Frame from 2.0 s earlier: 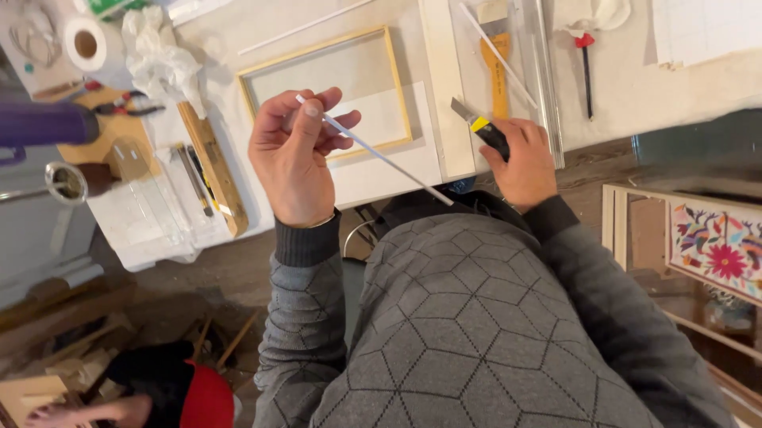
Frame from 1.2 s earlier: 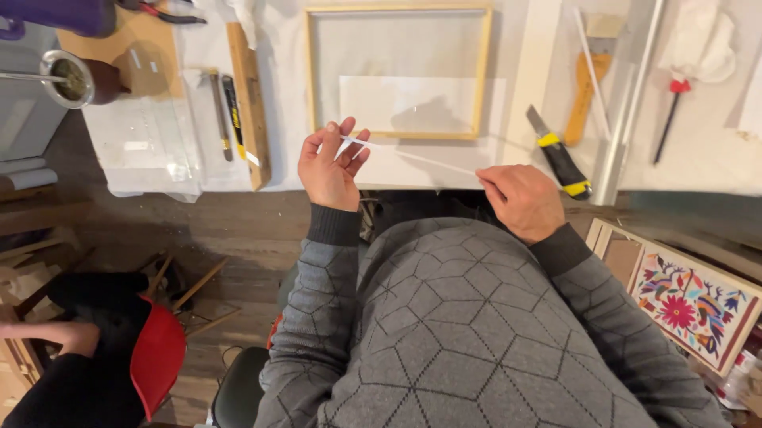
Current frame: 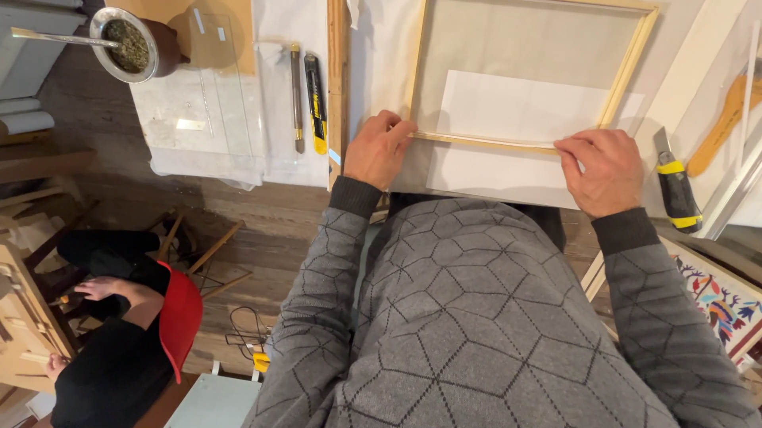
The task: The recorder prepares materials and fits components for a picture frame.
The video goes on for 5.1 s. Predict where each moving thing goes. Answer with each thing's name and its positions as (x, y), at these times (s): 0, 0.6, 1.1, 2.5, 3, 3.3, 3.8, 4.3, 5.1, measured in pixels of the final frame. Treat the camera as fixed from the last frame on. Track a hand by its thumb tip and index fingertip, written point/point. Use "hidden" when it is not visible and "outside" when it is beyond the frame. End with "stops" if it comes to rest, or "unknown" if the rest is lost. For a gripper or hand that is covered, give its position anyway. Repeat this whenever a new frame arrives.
light wooden picture frame: (526, 74) (526, 74) (526, 74) (529, 82) (528, 87) (509, 61) (513, 75) stops
thin white spacer strip: outside outside outside outside outside hidden hidden hidden (577, 161)
left hand: (408, 139)/(412, 128) (408, 135)/(410, 130) (406, 139)/(410, 131) (456, 135)/(459, 128) (459, 68)/(464, 62) (446, 16)/(448, 16) (429, 81)/(437, 57) (404, 140)/(407, 122) (411, 149)/(412, 126)
right hand: (563, 152)/(563, 150) (581, 162)/(589, 154) (581, 161)/(588, 157) (644, 63)/(641, 63) (588, 162)/(598, 158) (567, 133)/(577, 131) (669, 4)/outside unknown

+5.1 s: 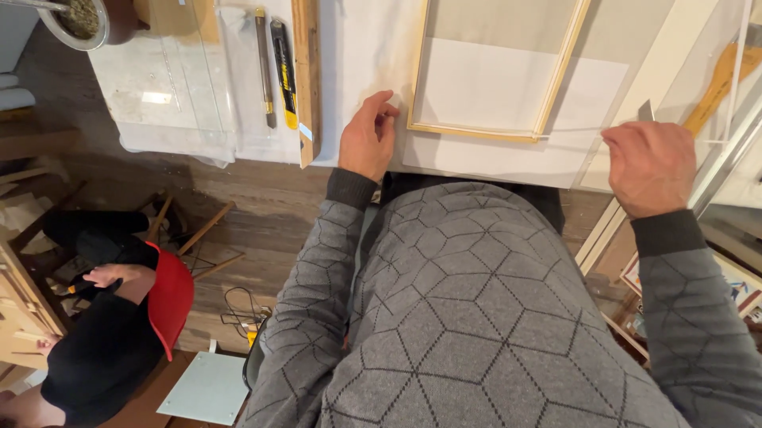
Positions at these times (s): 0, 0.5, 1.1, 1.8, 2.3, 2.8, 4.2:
large yellow and black utility knife: (646, 113) (646, 113) (646, 113) (722, 198) (559, 160) (546, 154) (542, 157)
thin white spacer strip: (566, 133) (568, 134) (554, 141) (551, 132) (543, 131) (534, 130) (533, 131)
left hand: (389, 119)/(389, 93) (429, 123)/(438, 107) (520, 144)/(524, 138) (521, 137)/(522, 132) stops
right hand: (613, 143)/(612, 145) (587, 143)/(590, 140) (610, 166)/(625, 160) (690, 226)/(701, 218) (523, 186)/(544, 184) (505, 182)/(528, 176) (502, 183)/(526, 179)

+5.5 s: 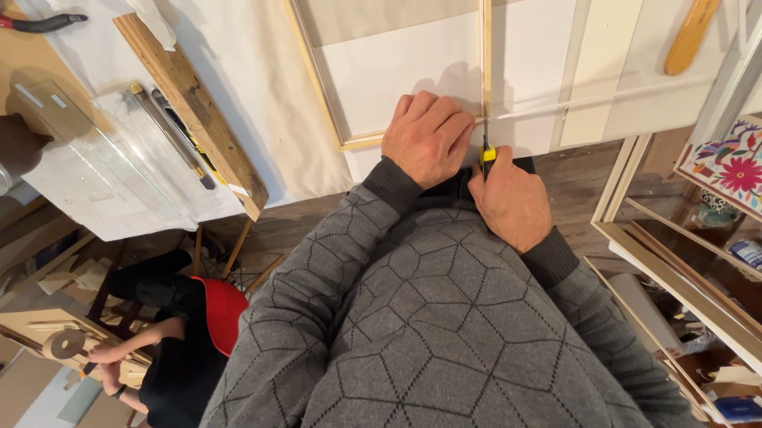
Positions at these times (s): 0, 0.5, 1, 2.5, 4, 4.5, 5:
large yellow and black utility knife: (488, 158) (501, 159) (565, 137) (674, 252) (759, 239) (683, 237) (703, 251)
thin white spacer strip: (423, 131) (421, 130) (416, 131) (540, 252) (605, 186) (621, 204) (660, 215)
left hand: (470, 124)/(469, 121) (468, 125)/(467, 122) (465, 131)/(468, 119) (555, 224)/(575, 208) (485, 201)/(493, 182) (623, 227)/(631, 189) (655, 225)/(661, 200)
right hand: (472, 170)/(500, 164) (482, 170)/(506, 161) (546, 142)/(554, 134) (669, 272)/(646, 244) (759, 177)/(750, 182) (651, 205)/(648, 199) (715, 262)/(707, 248)

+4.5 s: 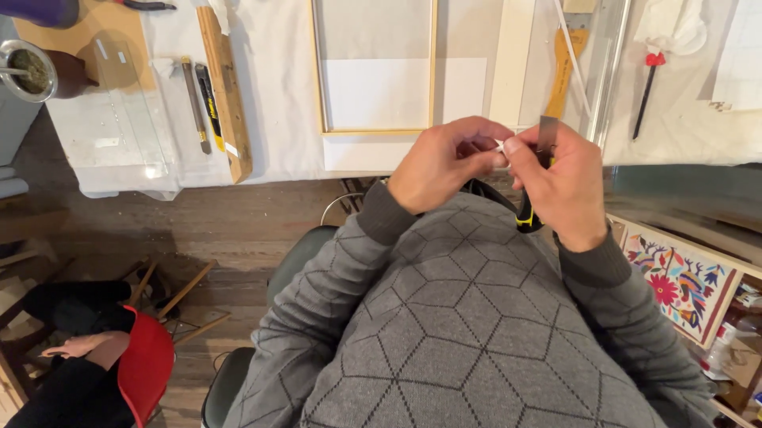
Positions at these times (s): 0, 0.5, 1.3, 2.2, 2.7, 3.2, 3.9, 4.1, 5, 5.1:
large yellow and black utility knife: (538, 172) (530, 145) (525, 139) (542, 140) (540, 140) (537, 151) (552, 170) (552, 172) (651, 388) (635, 320)
thin white spacer strip: (499, 146) (516, 139) (519, 137) (523, 125) (522, 122) (527, 125) (492, 147) (498, 139) (243, 133) (273, 141)
left hand: (499, 158)/(505, 138) (511, 141)/(517, 134) (512, 134)/(516, 129) (515, 131)/(529, 115) (521, 126)/(528, 120) (524, 138)/(537, 110) (516, 151)/(541, 107) (514, 147)/(531, 112) (197, 78)/(210, 83) (248, 91)/(256, 93)
right hand: (515, 144)/(517, 147) (536, 144)/(538, 149) (526, 136)/(539, 147) (536, 130)/(547, 138) (537, 131)/(549, 139) (539, 143)/(554, 153) (525, 140)/(522, 147) (528, 139)/(524, 144) (663, 328)/(663, 341) (645, 261)/(644, 273)

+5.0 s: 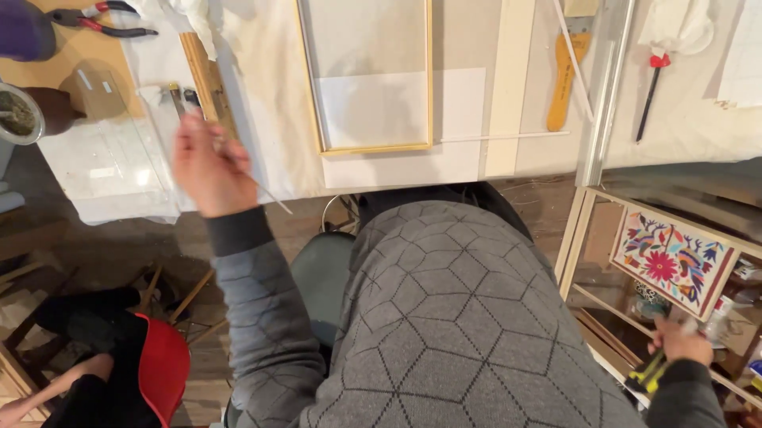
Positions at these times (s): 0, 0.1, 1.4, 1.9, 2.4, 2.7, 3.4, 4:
large yellow and black utility knife: (650, 371) (635, 313) (516, 75) (517, 52) (506, 59) (506, 59) (506, 59) hidden
thin white spacer strip: (238, 166) (268, 166) (257, 99) (263, 105) (270, 120) (300, 189) outside outside
left hand: (185, 116)/(199, 119) (238, 118)/(246, 118) (271, 88)/(276, 95) (277, 92)/(280, 96) (277, 95)/(282, 99) (300, 155)/(303, 152) outside/(344, 427) outside
right hand: (662, 314)/(662, 326) (646, 256)/(644, 268) (493, 97)/(530, 58) (496, 85)/(533, 46) (431, 170)/(440, 172) (389, 204)/(392, 194) (417, 383)/(416, 379) outside

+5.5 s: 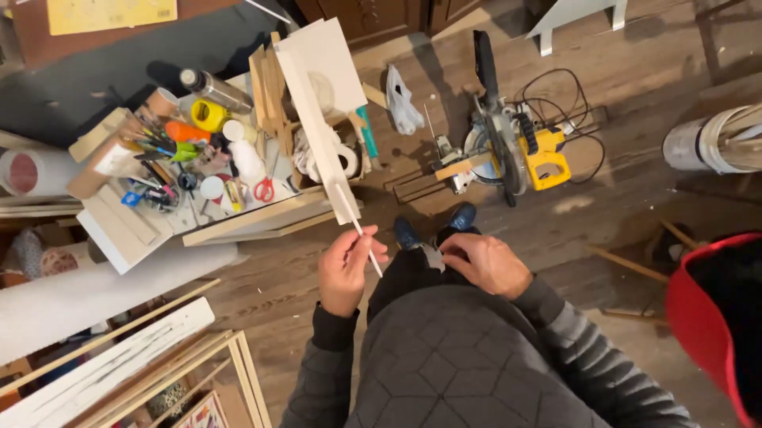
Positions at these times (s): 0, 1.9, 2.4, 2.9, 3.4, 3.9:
thin white spacer strip: (363, 240) hidden hidden outside outside hidden
left hand: (366, 237)/(374, 227) outside outside outside outside outside
right hand: (447, 256)/(446, 245) outside outside outside outside outside

